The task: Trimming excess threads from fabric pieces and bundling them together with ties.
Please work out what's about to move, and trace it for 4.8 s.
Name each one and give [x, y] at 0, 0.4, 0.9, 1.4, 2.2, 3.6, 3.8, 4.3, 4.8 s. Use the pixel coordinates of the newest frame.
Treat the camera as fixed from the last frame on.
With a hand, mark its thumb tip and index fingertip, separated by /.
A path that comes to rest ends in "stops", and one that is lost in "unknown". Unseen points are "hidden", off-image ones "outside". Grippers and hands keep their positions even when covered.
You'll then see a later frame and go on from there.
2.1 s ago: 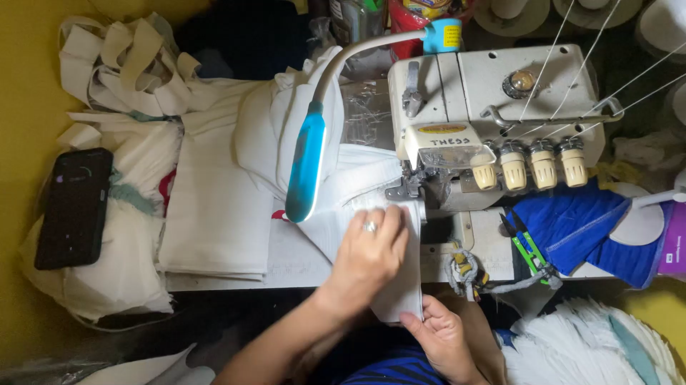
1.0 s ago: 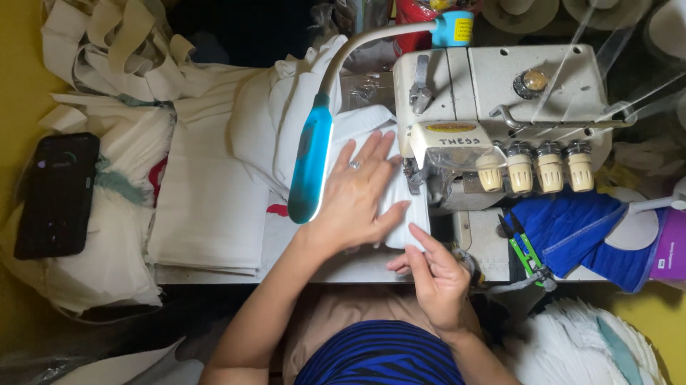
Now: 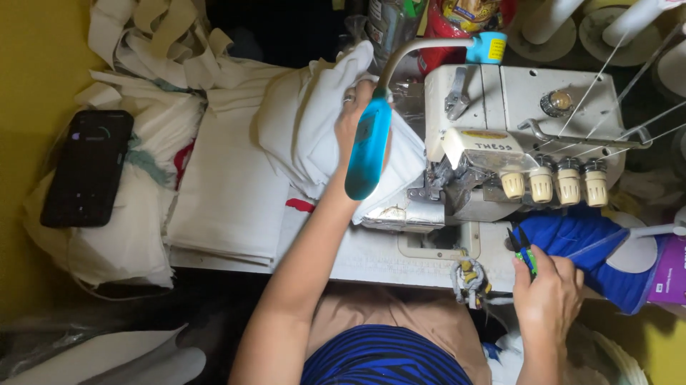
green thread snips: [524, 252] [483, 270] [449, 235] [366, 260] [343, 282] [367, 266] [368, 274] [431, 332] [430, 333]
white fabric piece: [391, 166] [365, 203] [355, 219] [341, 262] [317, 284] [340, 326] [340, 333] [362, 369] [354, 376]
left hand: [381, 101]/[370, 81] [329, 151]/[326, 148] [331, 198]/[335, 194] [335, 264]/[331, 264] [309, 293]/[306, 292] [360, 330]/[363, 318] [357, 334]/[361, 322] [364, 364]/[372, 354] [363, 382]/[370, 369]
right hand: [519, 262]/[535, 246] [474, 255]/[485, 240] [438, 240]/[450, 215] [364, 266]/[369, 250] [345, 288]/[346, 276] [376, 271]/[374, 256] [370, 279]/[367, 265] [406, 362]/[411, 303] [419, 329]/[430, 318]

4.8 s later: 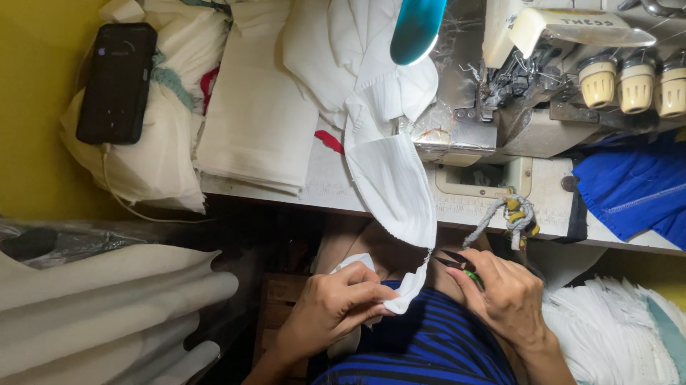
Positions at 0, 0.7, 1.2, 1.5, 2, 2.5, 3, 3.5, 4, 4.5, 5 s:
green thread snips: [463, 268] [440, 265] [457, 276] [472, 258] [489, 282] [445, 237] [364, 207] [433, 213] [376, 173] [464, 256] [473, 250]
white fabric piece: [381, 291] [391, 294] [389, 283] [386, 254] [403, 265] [403, 265] [403, 265] [403, 265] [403, 265] hidden hidden
white fabric piece: [391, 182] [391, 182] [391, 182] [391, 182] [391, 182] [358, 180] [340, 197] [359, 203] [342, 244] [375, 254] [391, 250]
left hand: [388, 307]/[396, 296] [396, 311]/[404, 302] [368, 279]/[378, 261] [308, 226]/[306, 221] [377, 249]/[379, 250] [367, 225]/[375, 211] [346, 230]/[343, 227] [367, 209]/[359, 198] [361, 250]/[357, 221] [301, 230]/[306, 219] [341, 230]/[334, 236]
right hand: [450, 266]/[464, 255] [441, 269]/[448, 263] [453, 280]/[438, 263] [476, 260]/[475, 254] [471, 295]/[473, 261] [439, 246]/[443, 221] [379, 216]/[364, 197] [433, 222]/[433, 197] [409, 193]/[376, 164] [451, 264]/[457, 254] [461, 253]/[476, 254]

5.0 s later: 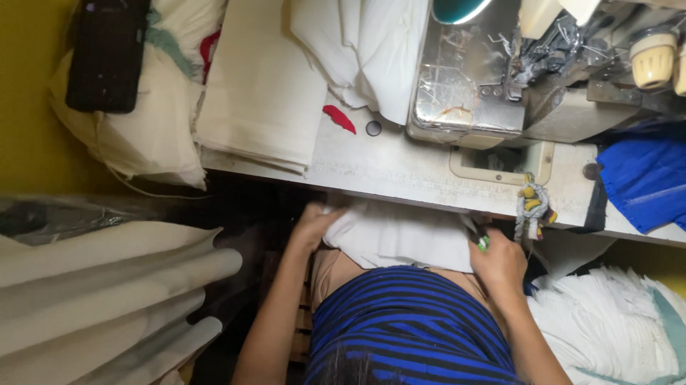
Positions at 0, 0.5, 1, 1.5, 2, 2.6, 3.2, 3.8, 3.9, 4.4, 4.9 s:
green thread snips: [479, 237] [476, 236] [489, 239] [489, 269] [469, 265] [406, 196] [438, 231] [401, 174] [392, 173] [451, 244] [493, 241]
white fabric piece: [397, 235] [394, 241] [391, 239] [404, 253] [404, 253] [404, 253] [404, 253] [404, 253] [404, 253] hidden hidden
white fabric piece: hidden hidden hidden [390, 52] [385, 117] [363, 197] [377, 176] [357, 216] [357, 212] [368, 243] [381, 230]
left hand: [345, 212]/[337, 218] [344, 237]/[346, 246] [311, 216]/[310, 222] [373, 209]/[377, 201] [349, 177]/[357, 173] [332, 238]/[342, 239] [416, 158]/[403, 113] [367, 233]/[379, 216] [367, 231]/[381, 212] [272, 218]/[315, 219] [288, 237]/[289, 229]
right hand: [467, 239]/[482, 241] [465, 241]/[483, 251] [474, 243]/[487, 254] [476, 284]/[473, 252] [456, 275]/[452, 241] [432, 212]/[410, 188] [436, 237]/[434, 219] [416, 177]/[403, 162] [402, 182]/[396, 163] [436, 246]/[445, 249] [501, 242]/[504, 250]

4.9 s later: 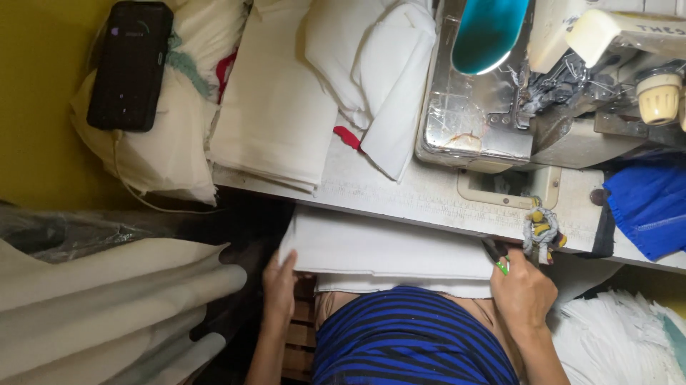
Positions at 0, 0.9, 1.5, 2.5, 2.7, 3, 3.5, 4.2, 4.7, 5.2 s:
green thread snips: [499, 260] [484, 286] [420, 212] [411, 200] [396, 200] [440, 272] [502, 260] [490, 277] [445, 224] [407, 204]
white fabric piece: [388, 248] [423, 270] [423, 270] [423, 270] [423, 270] [423, 270] hidden hidden hidden hidden
white fabric piece: [397, 112] [380, 143] [377, 199] [379, 261] [379, 262] [399, 303] [397, 255] [411, 268] stops
white fabric piece: hidden hidden hidden [375, 107] [375, 107] [375, 107] [375, 107] [375, 107] [363, 175] [372, 185]
left hand: [294, 253]/[295, 244] [385, 198]/[373, 206] [359, 268]/[392, 250] [365, 288]/[379, 287] [369, 287]/[379, 287] [372, 289]/[377, 299] [299, 235]/[304, 231] [409, 180]/[413, 146] [369, 234]/[371, 233] [365, 251]/[376, 249]
right hand: [507, 261]/[511, 270] [461, 297]/[467, 268] [422, 221]/[425, 201] [429, 199]/[409, 189] [410, 207]/[397, 191] [423, 284]/[417, 282] [516, 266]/[509, 268] [472, 285]/[477, 260] [443, 234]/[450, 214] [418, 216]/[416, 199]

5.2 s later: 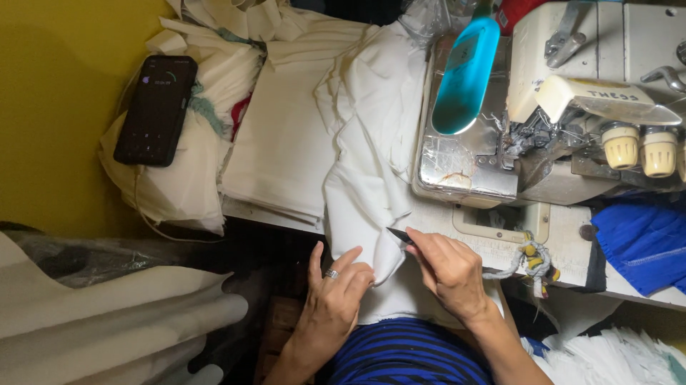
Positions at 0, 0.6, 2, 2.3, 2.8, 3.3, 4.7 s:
green thread snips: [401, 236] [457, 261] [495, 289] [511, 301] [493, 306] [460, 301] [400, 226]
white fabric piece: [364, 219] [373, 219] [402, 295] [404, 287] [396, 297] stops
white fabric piece: hidden hidden [368, 133] [368, 133] [368, 133] [372, 123] [353, 241]
left hand: [361, 280]/[372, 279] [379, 219]/[379, 221] [326, 275]/[333, 273] [312, 256]/[314, 263] [375, 245]/[379, 237] [380, 174]/[365, 180] [366, 225]/[348, 206]
right hand: [411, 247]/[409, 231] [448, 265]/[455, 242] [485, 287]/[481, 300] [507, 303]/[512, 293] [481, 312]/[488, 295] [442, 313]/[440, 288] [402, 235]/[406, 214]

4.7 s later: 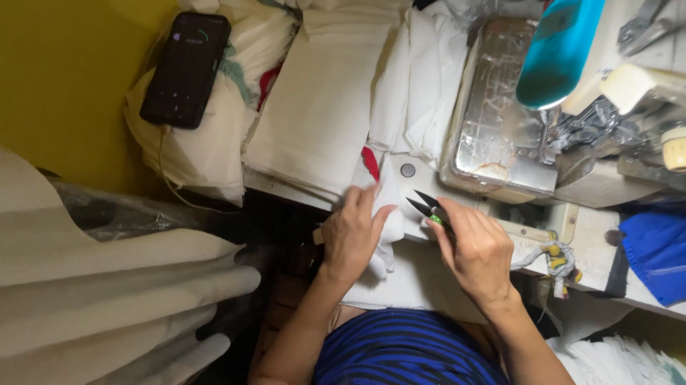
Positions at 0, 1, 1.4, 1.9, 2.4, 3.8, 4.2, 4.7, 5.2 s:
green thread snips: [431, 211] [449, 278] [506, 298] [514, 298] [488, 294] [374, 217] [461, 240] [410, 216] [436, 281]
white fabric piece: [377, 222] [380, 284] [404, 269] [411, 269] [402, 284] stops
white fabric piece: [397, 96] [397, 96] [397, 96] [397, 96] [402, 102] [373, 202] [397, 208] [380, 270] [399, 295]
left hand: [393, 208]/[376, 187] [320, 232]/[341, 238] [311, 244]/[314, 240] [319, 251]/[317, 247] [392, 152]/[407, 139] [357, 246]/[350, 243] [417, 172]/[399, 158] [378, 265]/[378, 244] [397, 284]/[406, 275]
right hand: [432, 220]/[438, 199] [435, 279]/[439, 278] [497, 278]/[510, 299] [494, 290]/[513, 294] [504, 292]/[491, 278] [387, 228]/[380, 211] [455, 244]/[466, 220] [434, 222]/[418, 208] [418, 287]/[419, 286]

